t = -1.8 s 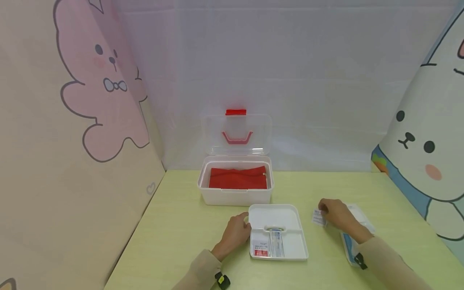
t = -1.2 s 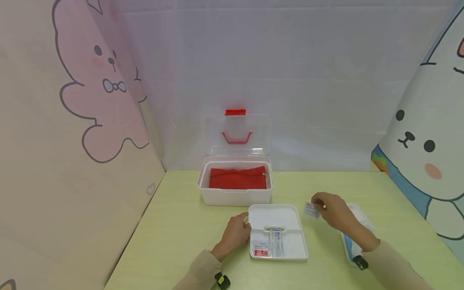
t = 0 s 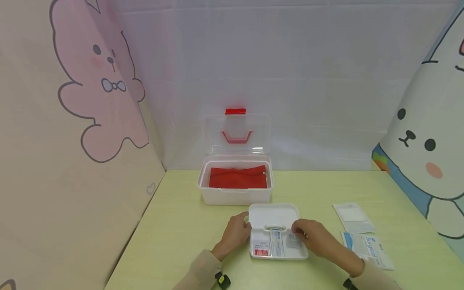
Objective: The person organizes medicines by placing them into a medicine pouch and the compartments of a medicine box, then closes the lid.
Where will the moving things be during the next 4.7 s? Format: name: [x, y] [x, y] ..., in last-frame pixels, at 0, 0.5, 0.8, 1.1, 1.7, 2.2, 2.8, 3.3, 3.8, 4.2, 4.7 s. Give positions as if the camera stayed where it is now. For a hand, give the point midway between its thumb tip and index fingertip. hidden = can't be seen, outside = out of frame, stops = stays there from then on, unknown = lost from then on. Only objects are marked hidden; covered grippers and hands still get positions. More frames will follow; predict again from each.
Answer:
right hand: [294, 234] [292, 239] [292, 241] [291, 243] [292, 237] [306, 222] [338, 224] [358, 240] [358, 244] [357, 248] [358, 250]

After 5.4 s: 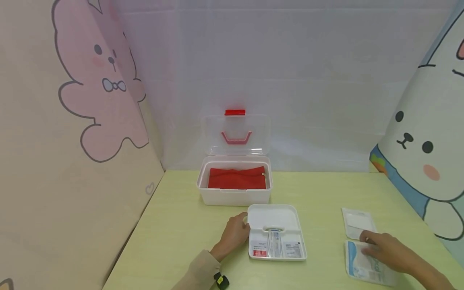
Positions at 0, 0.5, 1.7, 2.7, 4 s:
blue and white surgical dressing packet: [370, 263] [358, 244] [301, 204] [276, 214] [275, 218]
right hand: [358, 248] [355, 232] [308, 200] [279, 212] [272, 226]

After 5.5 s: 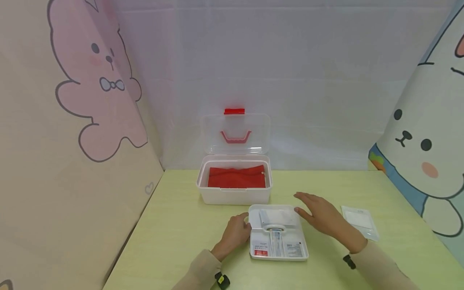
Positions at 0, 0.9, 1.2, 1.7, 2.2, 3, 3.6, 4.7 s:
white-backed gauze pad packet: [360, 222] [360, 222] [360, 222] [357, 223] [355, 221] [353, 221] [350, 214] [319, 192]
right hand: [295, 203] [335, 202] [343, 205] [351, 210] [354, 215] [359, 215] [357, 201] [324, 188]

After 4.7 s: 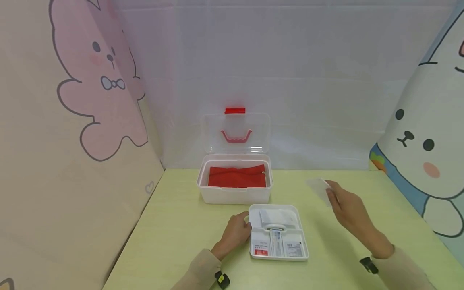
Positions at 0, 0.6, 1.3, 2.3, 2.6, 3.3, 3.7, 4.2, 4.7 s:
white-backed gauze pad packet: [320, 191] [292, 193] [274, 211] [273, 216] [273, 216] [273, 216] [273, 215] [282, 220] [282, 220]
right hand: [325, 188] [298, 195] [278, 211] [273, 220] [273, 220] [270, 222] [270, 219] [283, 215] [299, 219]

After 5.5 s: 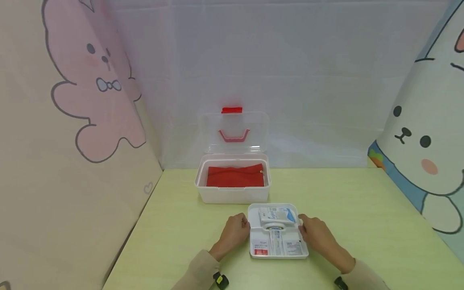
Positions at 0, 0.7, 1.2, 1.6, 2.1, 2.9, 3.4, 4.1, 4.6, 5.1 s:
left hand: [247, 225] [246, 235] [249, 242] [250, 248] [255, 257] [269, 268] [270, 258] [243, 223] [246, 234] [245, 236]
right hand: [299, 223] [298, 225] [297, 223] [294, 219] [288, 215] [275, 210] [276, 208] [300, 222] [302, 241] [304, 237]

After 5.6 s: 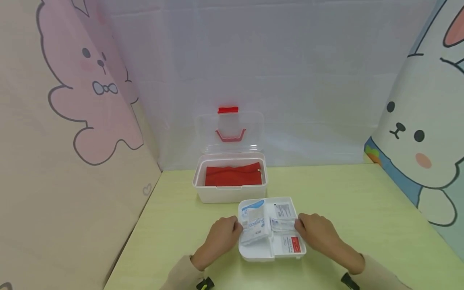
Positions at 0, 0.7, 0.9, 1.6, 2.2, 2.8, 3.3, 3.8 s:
white compartment tray: [271, 228] [252, 199] [246, 189] [223, 166] [220, 161] [217, 164] [218, 166] [218, 169]
left hand: [236, 230] [217, 202] [212, 191] [195, 171] [194, 162] [195, 161] [195, 162] [196, 166]
right hand: [300, 227] [283, 199] [277, 188] [248, 167] [243, 159] [239, 164] [239, 166] [238, 170]

